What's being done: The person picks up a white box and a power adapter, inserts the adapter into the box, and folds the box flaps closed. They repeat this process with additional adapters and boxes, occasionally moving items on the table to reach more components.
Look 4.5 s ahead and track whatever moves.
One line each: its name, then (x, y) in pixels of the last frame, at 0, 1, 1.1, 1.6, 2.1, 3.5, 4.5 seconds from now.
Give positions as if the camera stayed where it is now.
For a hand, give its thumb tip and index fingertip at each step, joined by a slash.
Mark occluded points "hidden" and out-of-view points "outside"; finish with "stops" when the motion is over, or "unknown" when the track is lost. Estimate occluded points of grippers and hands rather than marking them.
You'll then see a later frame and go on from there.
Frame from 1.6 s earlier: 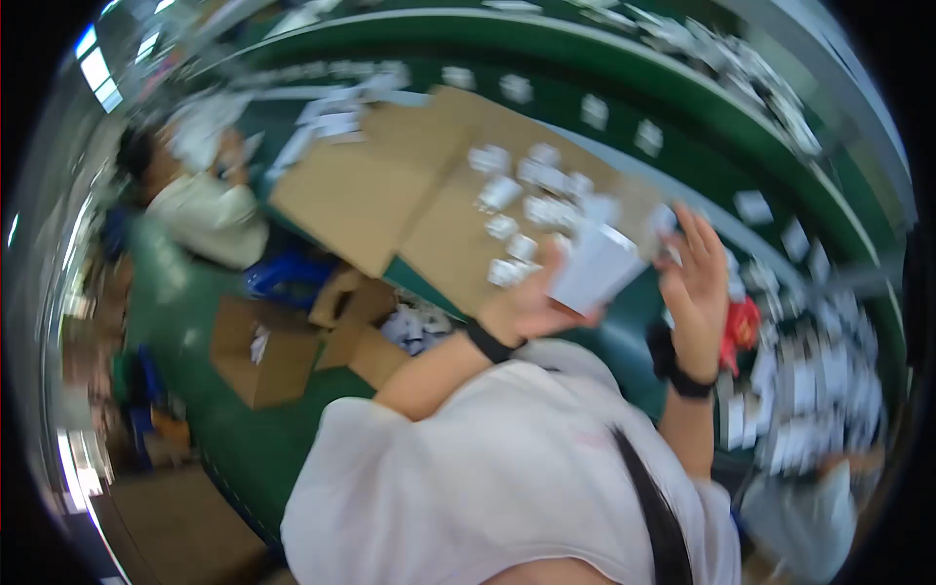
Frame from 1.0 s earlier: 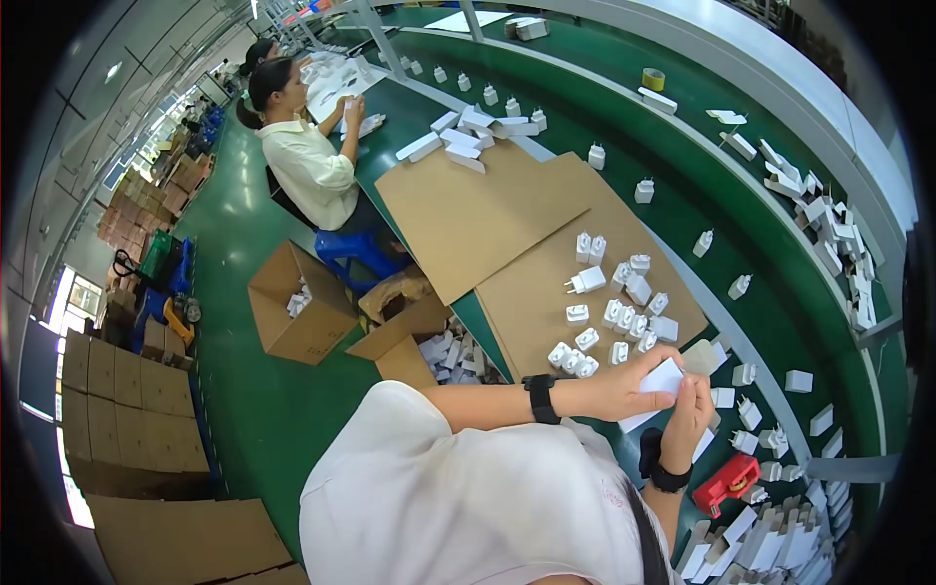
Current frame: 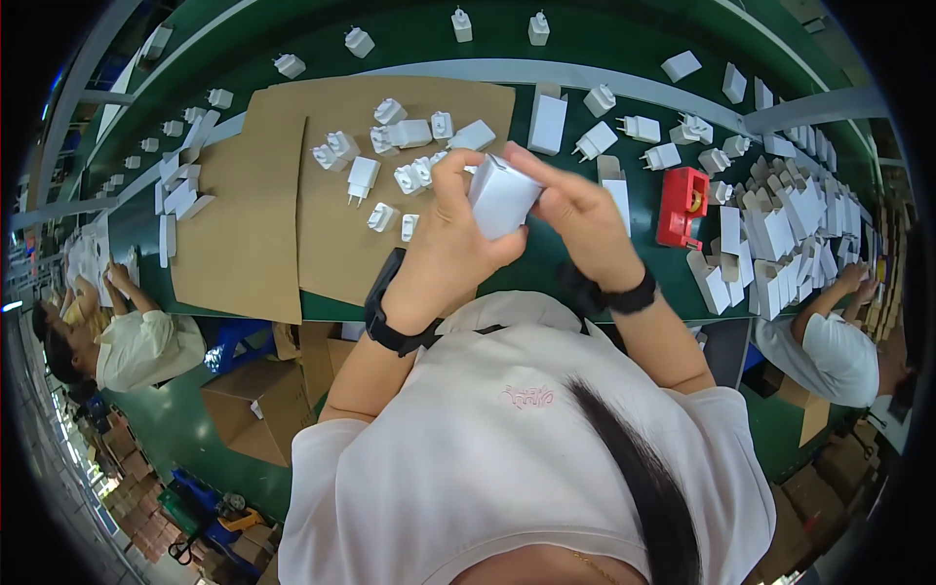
small white carton: (503, 196) (506, 200) (511, 209) (505, 217) (504, 212) (627, 86) (690, 68)
small white carton: hidden (219, 241) (219, 241) (219, 241) (219, 241) (219, 241) (207, 196)
white power adapter: (538, 28) (538, 28) (538, 28) (538, 28) (538, 28) (538, 28) outside
left hand: (519, 233)/(478, 164) (516, 234)/(479, 164) (518, 241)/(483, 171) (508, 242)/(473, 190) (522, 238)/(471, 184) (449, 203)/(384, 140) (220, 207)/(205, 208)
right hand: (541, 198)/(517, 165) (551, 193)/(532, 171) (554, 199)/(536, 181) (554, 204)/(555, 192) (538, 231)/(535, 193) (643, 73)/(634, 60) (723, 29)/(713, 12)

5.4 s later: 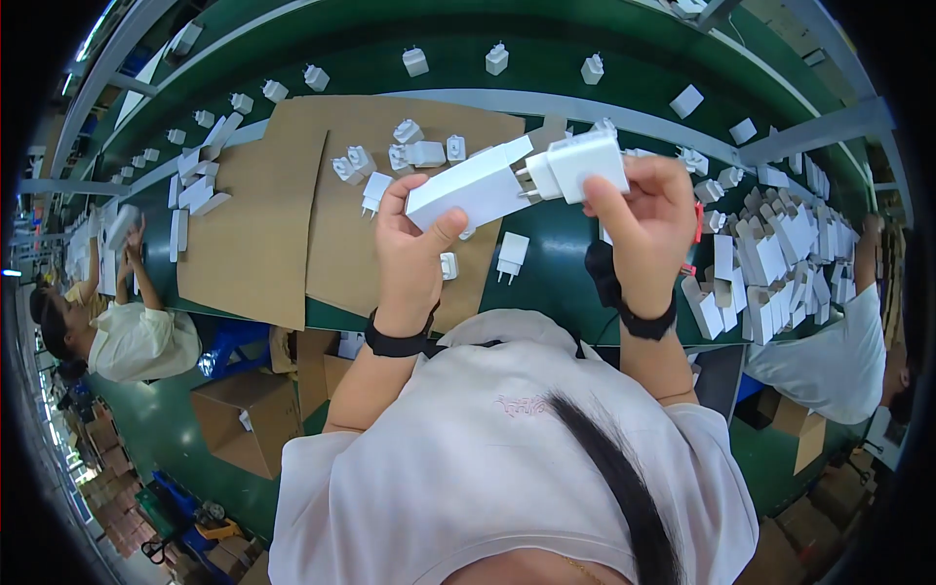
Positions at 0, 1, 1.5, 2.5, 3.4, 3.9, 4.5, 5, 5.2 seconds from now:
small white carton: (468, 190) (526, 167) (686, 97) stops
small white carton: hidden hidden hidden (287, 188) (509, 208) (517, 186) (529, 198) (534, 199) (517, 202)
white power adapter: (592, 69) (592, 69) (592, 69) (602, 87) (584, 141) (520, 173) hidden hidden hidden
left hand: (464, 214)/(426, 176) (499, 195)/(483, 163) (253, 237)/(235, 235) (285, 171)/(272, 164) (519, 234)/(497, 172) (534, 206)/(501, 147) (540, 205)/(511, 149) (538, 212)/(521, 150) (537, 210)/(523, 151)
right hand: (599, 181)/(624, 166) (574, 143)/(590, 104) (680, 78)/(694, 54) (578, 59)/(572, 44) (588, 155)/(619, 119) (583, 167)/(578, 128) (552, 169)/(545, 145) (561, 175)/(552, 155) (549, 197)/(544, 168)

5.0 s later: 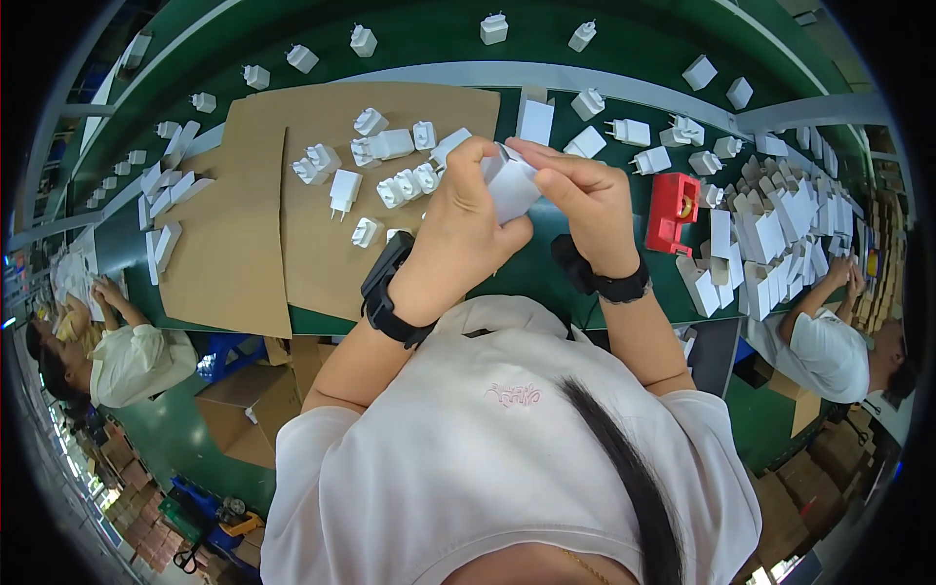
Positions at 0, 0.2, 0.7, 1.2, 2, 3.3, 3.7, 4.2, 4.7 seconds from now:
small white carton: (510, 184) (501, 185) (652, 58) (732, 62) stops
small white carton: hidden hidden (198, 197) (172, 218) (406, 145) (493, 195) (493, 188) (488, 190) (653, 69)
white power adapter: (582, 37) (582, 37) (582, 37) (602, 38) (533, 84) hidden hidden hidden hidden
left hand: (513, 217)/(488, 149) (512, 213)/(491, 150) (215, 189)/(188, 180) (191, 217)/(179, 199) (424, 188)/(382, 130) (532, 218)/(490, 143) (521, 214)/(475, 153) (503, 210)/(473, 152) (405, 180)/(371, 134)
right hand: (537, 177)/(525, 152) (525, 200)/(517, 168) (677, 52)/(677, 45) (641, 45)/(644, 41) (563, 101)/(583, 77) (518, 182)/(519, 162) (528, 166)/(515, 137) (521, 200)/(506, 163) (676, 67)/(677, 61)

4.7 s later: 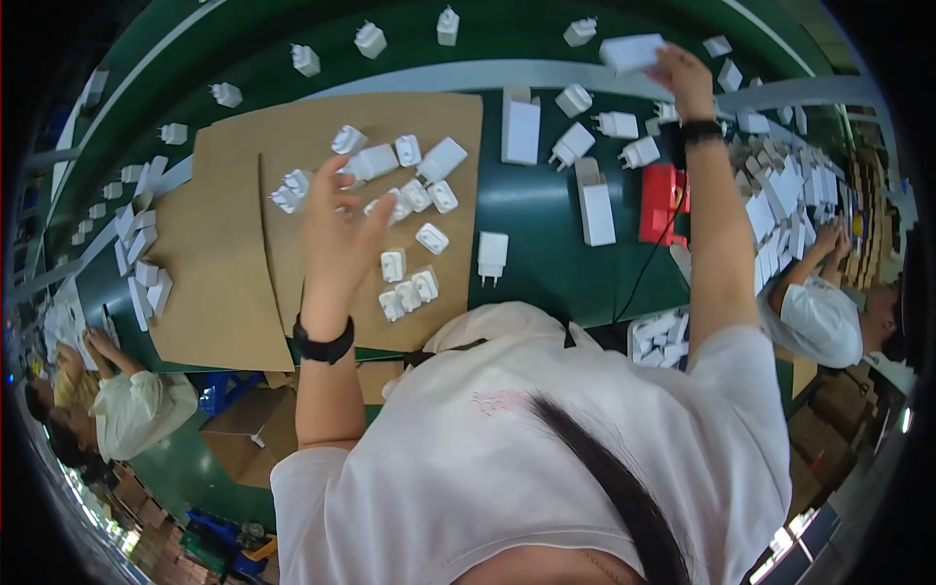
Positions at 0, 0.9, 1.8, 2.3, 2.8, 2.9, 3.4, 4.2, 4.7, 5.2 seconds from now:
small white carton: (632, 54) (671, 61) stops
small white carton: (595, 208) (474, 166) (515, 191) (522, 194) (521, 171) (561, 71) (605, 36) stops
small white carton: hidden hidden hidden (222, 252) (222, 252) (222, 252) (222, 252) (333, 215) (436, 276) (446, 270)
white power adapter: (581, 31) (581, 31) (581, 31) (581, 31) (581, 31) (581, 31) (626, 19) (230, 508) outside outside
left hand: (397, 206)/(353, 161) (501, 192)/(469, 140) (555, 213)/(498, 147) (554, 236)/(496, 156) (529, 227)/(461, 135) (426, 198)/(369, 144) (236, 292)/(216, 264) (301, 266)/(253, 223) (409, 328)/(390, 351) (421, 318)/(410, 350)
right hand: (657, 52)/(657, 45) (516, 200)/(522, 112) (543, 182)/(542, 138) (563, 177)/(543, 154) (556, 135)/(541, 112) (596, 51)/(586, 44) (630, 36)/(629, 35) (554, 143)/(538, 114) (597, 182)/(613, 194) (538, 224)/(581, 206)

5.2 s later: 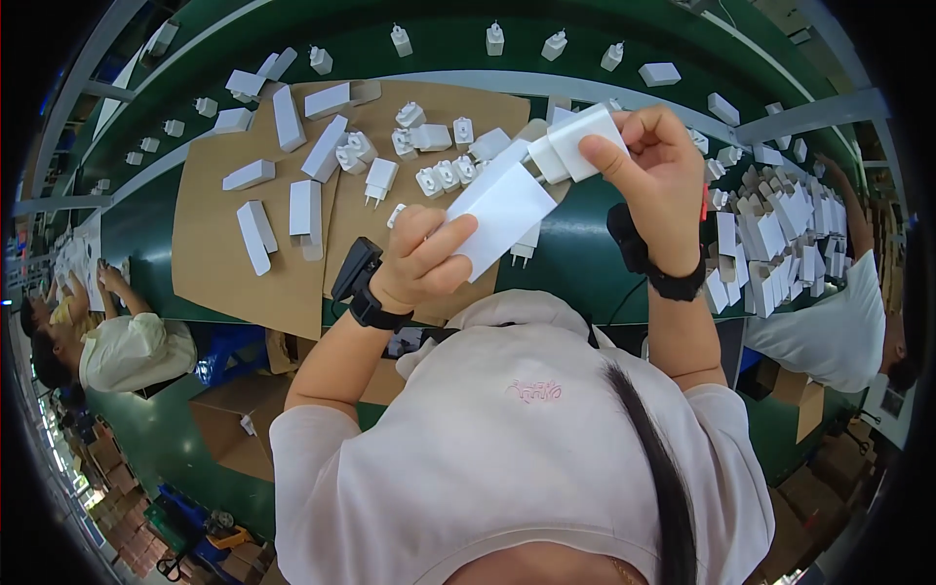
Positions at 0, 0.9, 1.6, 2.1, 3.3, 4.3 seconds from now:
small white carton: (494, 216) (521, 162) (543, 185) (538, 188) (539, 173) (541, 198)
left hand: (468, 245)/(457, 259) (502, 224)/(502, 226) (566, 215)/(530, 142) (549, 222)/(526, 151) (542, 200)/(532, 138) (542, 223)/(543, 159)
right hand: (590, 144)/(622, 141) (554, 162)/(577, 102) (574, 170)/(569, 143) (579, 161)/(563, 142) (598, 144)/(587, 134) (582, 190)/(577, 177)

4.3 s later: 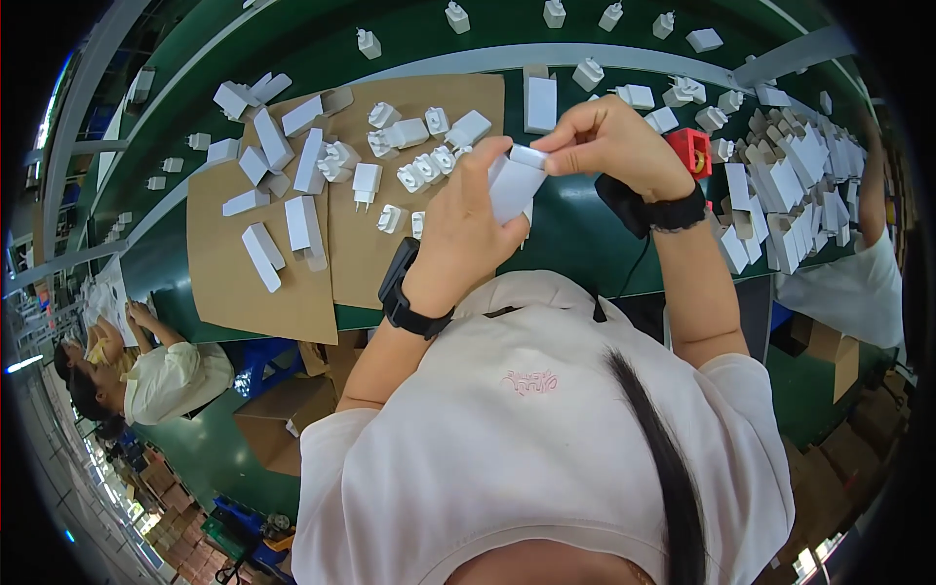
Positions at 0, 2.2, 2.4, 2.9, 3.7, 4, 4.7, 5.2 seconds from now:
small white carton: (515, 181) (499, 186) (504, 201) (508, 195) (552, 231) (576, 219) outside outside
white power adapter: (663, 25) (663, 25) (663, 25) (663, 25) (663, 25) (663, 25) (663, 25) (733, 13)
left hand: (515, 210)/(497, 145) (527, 215)/(495, 144) (505, 182)/(498, 146) (504, 167)/(497, 138) (518, 166)/(529, 159) (555, 170)/(563, 166) (351, 196)/(333, 194) (432, 96)/(416, 82)
right hand: (548, 170)/(541, 156) (526, 166)/(516, 151) (524, 167)/(513, 148) (525, 160)/(516, 137) (536, 184)/(532, 165) (582, 193)/(576, 158) outside (737, 33)/(739, 33)

